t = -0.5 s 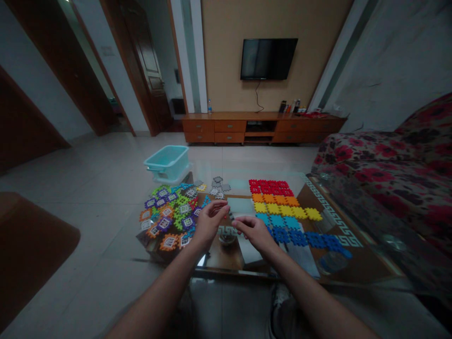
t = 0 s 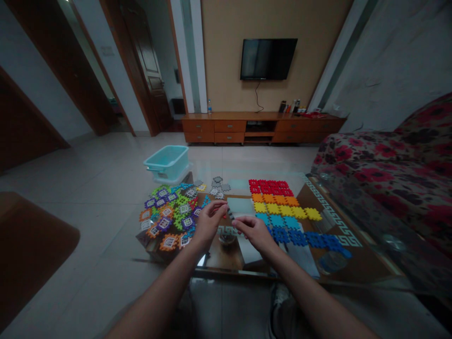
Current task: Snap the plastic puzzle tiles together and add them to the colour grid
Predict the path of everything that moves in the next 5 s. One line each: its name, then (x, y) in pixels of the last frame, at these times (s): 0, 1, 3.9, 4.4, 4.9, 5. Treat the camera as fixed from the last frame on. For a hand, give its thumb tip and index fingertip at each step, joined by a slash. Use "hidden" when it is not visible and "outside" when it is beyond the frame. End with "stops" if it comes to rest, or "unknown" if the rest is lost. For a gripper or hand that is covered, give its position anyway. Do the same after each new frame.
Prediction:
grey puzzle tile with white centre: (230, 216) (336, 251) (307, 257) (307, 257) (305, 255) (304, 254)
left hand: (227, 206)/(226, 203) (222, 203)/(225, 202) (230, 263)/(228, 254) stops
right hand: (233, 222)/(232, 223) (334, 260)/(346, 263) (306, 266)/(315, 268) stops

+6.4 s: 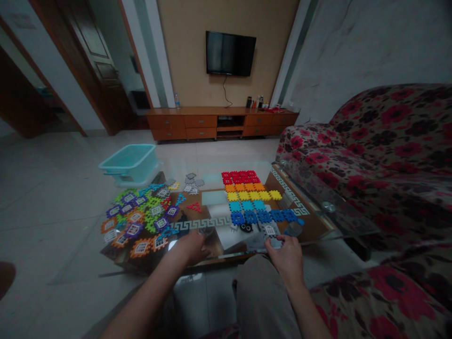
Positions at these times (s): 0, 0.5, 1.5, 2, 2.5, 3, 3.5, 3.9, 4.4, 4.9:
grey toothed puzzle tile frame: (188, 187) (188, 187) (188, 187) (188, 187) (190, 188) (190, 187) (199, 197) (214, 205) (219, 203) (222, 196)
left hand: (207, 252)/(204, 246) (208, 252)/(204, 247) (201, 216)/(200, 216) (199, 197)/(195, 189) (200, 200)/(195, 191) (199, 198)/(193, 187) (198, 196)/(195, 192) (217, 204)/(212, 201) (218, 202)/(217, 206) (209, 195)/(210, 198)
right hand: (269, 238)/(278, 238) (273, 239)/(279, 238) (215, 229)/(214, 228) (214, 236)/(213, 235) (214, 234)/(213, 233) (215, 233)/(214, 231) (219, 217)/(218, 217) (218, 206)/(217, 207) (220, 200)/(220, 204) (224, 197)/(225, 200)

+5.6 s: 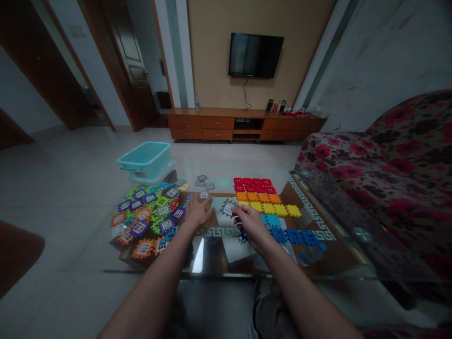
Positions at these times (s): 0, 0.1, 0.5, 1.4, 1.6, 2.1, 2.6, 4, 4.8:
white square tile insert: (204, 195) (204, 195) (205, 195) (206, 202) (209, 205) (213, 212) (217, 213) (226, 218) (227, 218)
left hand: (213, 207)/(210, 197) (214, 208)/(211, 197) (214, 207)/(211, 198) (207, 202)/(203, 200) (210, 206)/(204, 199) (214, 209)/(212, 205) (220, 213)/(218, 206) (226, 219)/(224, 210) (228, 223)/(227, 210)
right hand: (232, 208)/(233, 212) (232, 207)/(233, 213) (232, 208)/(232, 212) (233, 208)/(233, 212) (235, 208)/(234, 212) (233, 209)/(234, 214) (227, 213)/(230, 215) (230, 226)/(228, 208) (230, 225)/(228, 209)

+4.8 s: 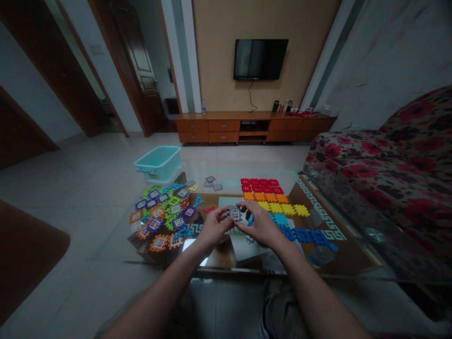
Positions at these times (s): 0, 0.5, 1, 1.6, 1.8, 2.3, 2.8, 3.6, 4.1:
grey toothed puzzle tile frame: (236, 214) (235, 214) (235, 215) (235, 221) stops
left hand: (237, 220)/(235, 208) (236, 219)/(235, 209) (236, 220)/(233, 207) (226, 228)/(231, 216) (227, 228)/(231, 217) (227, 231)/(230, 220) stops
right hand: (238, 222)/(236, 207) (238, 224)/(236, 206) (241, 224)/(237, 208) (244, 230)/(238, 214) stops

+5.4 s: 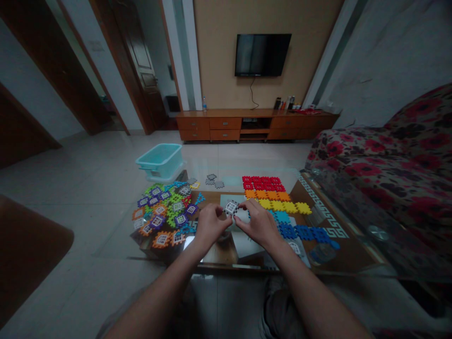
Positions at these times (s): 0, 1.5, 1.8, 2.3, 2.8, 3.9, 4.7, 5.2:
grey toothed puzzle tile frame: (232, 209) (234, 211) (235, 209) (235, 210) (235, 211) (234, 213) (235, 213) (253, 228)
white square tile insert: (231, 208) (234, 211) (235, 209) (235, 210) (235, 211) (234, 213) (235, 213) (253, 228)
left hand: (229, 216)/(224, 215) (236, 218)/(233, 221) (236, 216)/(234, 218) (236, 217)/(235, 219) (236, 219)/(234, 222) stops
right hand: (238, 217)/(239, 209) (240, 216)/(238, 207) (239, 216)/(239, 205) (239, 216)/(237, 206) (239, 217)/(236, 206) (239, 219)/(234, 208) (239, 218)/(238, 207) (284, 193)/(283, 191)

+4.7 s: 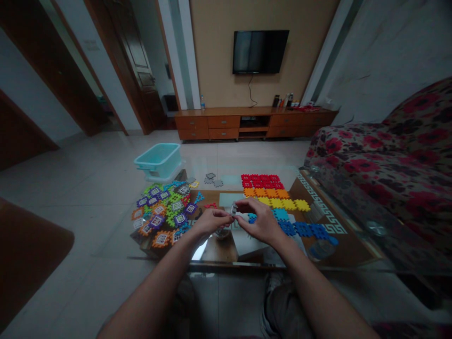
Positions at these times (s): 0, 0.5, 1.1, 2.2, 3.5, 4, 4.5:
grey toothed puzzle tile frame: (234, 211) (252, 226) (271, 242) (276, 242) stops
white square tile insert: (234, 211) (252, 226) (271, 242) (276, 242) stops
right hand: (238, 216)/(236, 205) (282, 191)/(282, 188) (285, 192)/(284, 190) (283, 194)/(281, 192) (280, 196)/(277, 196) stops

